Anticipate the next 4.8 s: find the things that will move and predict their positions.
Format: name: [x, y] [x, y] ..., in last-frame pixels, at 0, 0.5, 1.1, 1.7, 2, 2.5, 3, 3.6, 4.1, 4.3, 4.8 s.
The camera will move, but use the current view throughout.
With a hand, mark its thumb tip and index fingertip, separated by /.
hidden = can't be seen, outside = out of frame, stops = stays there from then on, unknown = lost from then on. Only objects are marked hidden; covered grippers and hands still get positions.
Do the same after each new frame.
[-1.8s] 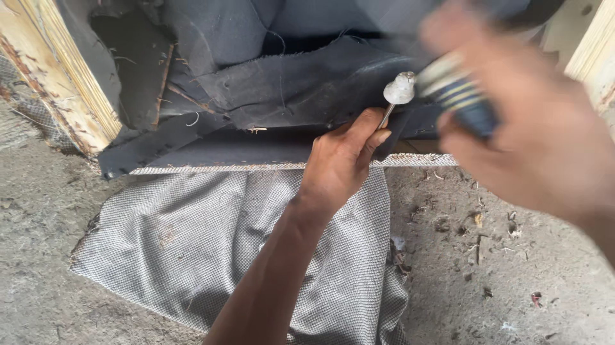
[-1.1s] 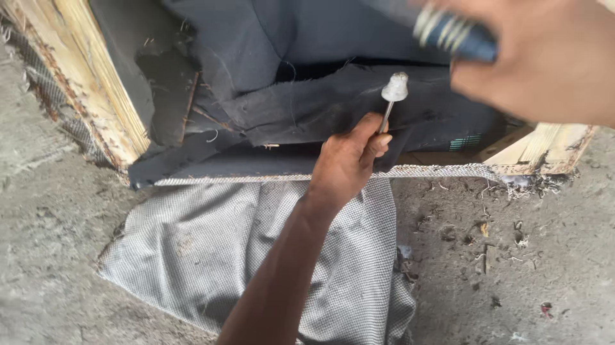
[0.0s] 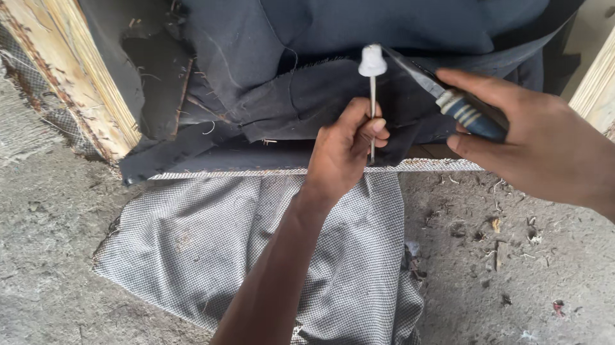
screwdriver with worn white handle: [373, 103] [386, 115] [378, 105] [344, 126] [315, 134] [329, 132] [321, 133] [328, 133] [341, 139] [358, 152] [360, 152]
needle-nose pliers with blue and cream grips: [449, 100] [423, 71] [415, 26] [447, 194] [422, 219] [416, 225] [397, 233] [437, 164] [466, 202] [462, 187] [457, 182]
left hand: [382, 121]/[381, 123] [390, 134]/[390, 125] [384, 121]/[382, 122] [354, 135]/[356, 136] [335, 146]/[334, 143] [350, 145]/[348, 142] [342, 146]/[338, 143] [346, 149]/[346, 143] [361, 148]/[356, 146] [369, 157]/[365, 151] [370, 159]/[366, 145]
right hand: [460, 147]/[461, 79] [468, 94]/[452, 52] [454, 72]/[410, 8] [444, 221]/[436, 202] [424, 241]/[420, 230] [417, 243]/[410, 225] [398, 244]/[378, 236] [448, 186]/[453, 166] [457, 230]/[460, 229] [459, 223]/[461, 207] [454, 221]/[464, 162]

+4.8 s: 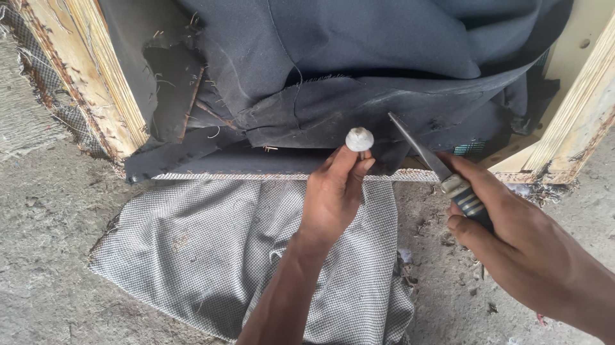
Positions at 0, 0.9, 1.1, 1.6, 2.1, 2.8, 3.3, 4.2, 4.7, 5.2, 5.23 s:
screwdriver with worn white handle: [361, 151] [373, 162] [370, 161] [372, 163] [377, 177] [368, 153] [349, 124] [372, 135] [368, 129] [349, 124] [350, 125]
needle-nose pliers with blue and cream grips: [453, 184] [416, 158] [423, 155] [424, 162] [405, 172] [456, 74] [436, 138] [413, 77] [411, 17] [440, 86] [443, 98]
left hand: [371, 159]/[368, 146] [376, 165]/[378, 153] [375, 168]/[375, 160] [374, 168]/[374, 161] [367, 180]/[371, 174] [372, 163]/[368, 158] [358, 129]/[357, 131] [380, 147]/[376, 142] [376, 144]/[373, 144] [362, 135]/[362, 126] [362, 136]/[362, 126]
right hand: [450, 221]/[460, 166] [444, 201]/[407, 138] [451, 199]/[423, 134] [460, 202]/[435, 150] [429, 213]/[376, 159] [401, 140]/[344, 35] [449, 183]/[443, 106] [408, 100]/[380, 23] [452, 69]/[429, 26] [472, 120]/[446, 55] [471, 127]/[446, 63]

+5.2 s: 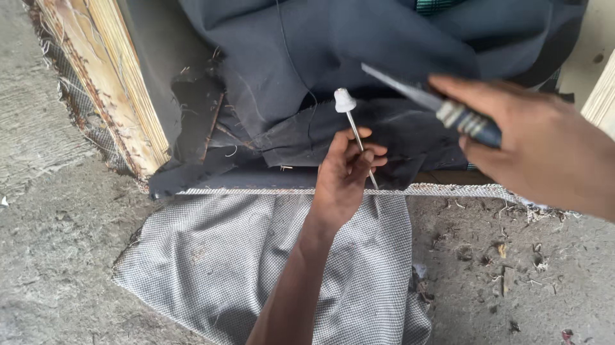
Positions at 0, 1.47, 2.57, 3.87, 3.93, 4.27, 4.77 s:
screwdriver with worn white handle: [358, 138] [386, 143] [372, 133] hidden hidden [359, 98] [364, 119]
needle-nose pliers with blue and cream grips: [449, 112] [412, 108] [467, 243] [442, 254] stops
left hand: [370, 148]/[370, 138] [390, 157]/[387, 156] [384, 142]/[383, 137] [368, 64]/[376, 98] [368, 66]/[375, 100] [366, 74]/[375, 103] [375, 70]/[384, 102]
right hand: [477, 139]/[451, 79] [461, 104]/[449, 51] [450, 268]/[458, 272] [424, 274]/[436, 279] [425, 273]/[436, 278] [421, 270]/[435, 277] [421, 276]/[438, 286]

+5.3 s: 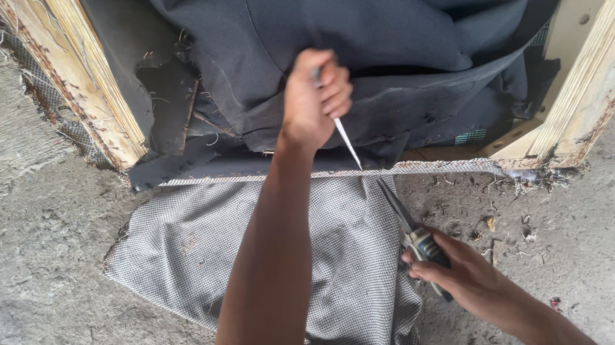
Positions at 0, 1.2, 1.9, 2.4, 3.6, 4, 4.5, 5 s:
screwdriver with worn white handle: [337, 121] [299, 153] [312, 121] [313, 120] [311, 162] [302, 144] [324, 162] [315, 151]
needle-nose pliers with blue and cream grips: [420, 237] [407, 186] [404, 287] [410, 285] [401, 289] [398, 287] stops
left hand: [325, 49]/[320, 83] [265, 106]/[271, 134] [322, 97]/[318, 94] [324, 95]/[322, 98] [321, 155]/[317, 149] [316, 132]/[300, 97] [332, 161]/[338, 148] [327, 143]/[322, 126]
right hand: [409, 258]/[412, 251] [419, 201]/[377, 203] [410, 323]/[393, 289] [415, 321]/[399, 284] [401, 317]/[389, 284] [398, 315]/[387, 283] stops

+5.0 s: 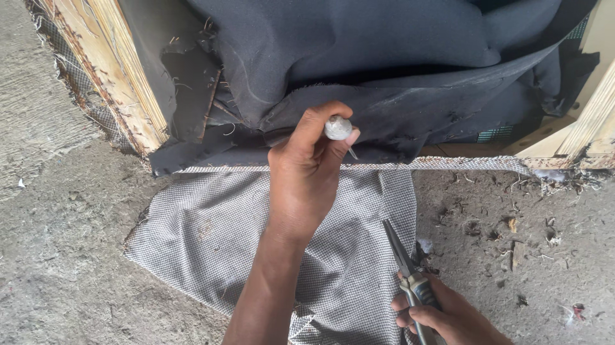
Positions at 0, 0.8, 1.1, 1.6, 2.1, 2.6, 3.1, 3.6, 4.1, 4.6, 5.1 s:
screwdriver with worn white handle: [344, 140] [356, 158] [361, 177] [358, 177] [354, 168] [355, 145] [347, 126] [347, 109] [350, 127] [368, 124] [361, 124]
needle-nose pliers with blue and cream grips: [413, 280] [413, 281] [432, 230] [382, 173] [371, 165] [407, 81] [367, 89] [417, 105] [465, 31] [414, 56] [423, 2]
left hand: [357, 133]/[353, 115] [362, 154]/[356, 139] [363, 174]/[362, 155] [352, 173]/[362, 162] [356, 169]/[358, 163] [364, 153]/[361, 143] [359, 138]/[355, 145] [360, 126]/[358, 130] [364, 144]/[362, 146] [374, 141]/[372, 136] [367, 141]/[367, 141]
right hand: [411, 309]/[403, 277] [412, 308]/[404, 278] [427, 270]/[436, 205] [425, 210]/[374, 168] [408, 194]/[359, 149] [425, 154]/[377, 79] [415, 129]/[354, 63] [433, 157]/[419, 77] [452, 90]/outside [439, 113]/[430, 25] [418, 98]/[377, 15]

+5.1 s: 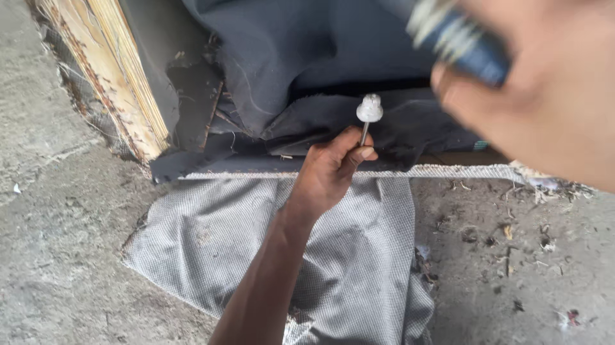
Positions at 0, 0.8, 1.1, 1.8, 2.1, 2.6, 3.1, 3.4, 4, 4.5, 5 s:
screwdriver with worn white handle: [365, 132] [363, 117] [361, 117] [347, 112] [353, 113] [370, 117] [349, 110] [350, 110] [387, 136] [383, 134] [383, 147]
needle-nose pliers with blue and cream grips: [430, 19] [380, 72] [400, 23] [385, 71] [427, 114] [429, 55] [408, 48] [441, 112] [454, 206] [442, 211] [523, 101]
left hand: [372, 149]/[371, 149] [371, 138]/[367, 142] [371, 136]/[368, 141] [357, 126]/[360, 133] [365, 133]/[367, 137] [374, 142]/[371, 148] [359, 128]/[359, 133] [359, 127]/[360, 136] [390, 156]/[384, 150] [385, 157]/[378, 154] [382, 166]/[375, 159]
right hand: [425, 111]/[385, 30] [434, 63]/[435, 17] [417, 40]/outside [428, 111]/[385, 45] [441, 153]/[417, 85] [434, 93]/[423, 2] [422, 92]/[403, 19] [433, 158]/[446, 99] [444, 235]/[454, 194] [436, 237]/[442, 197] [469, 148]/[519, 65]

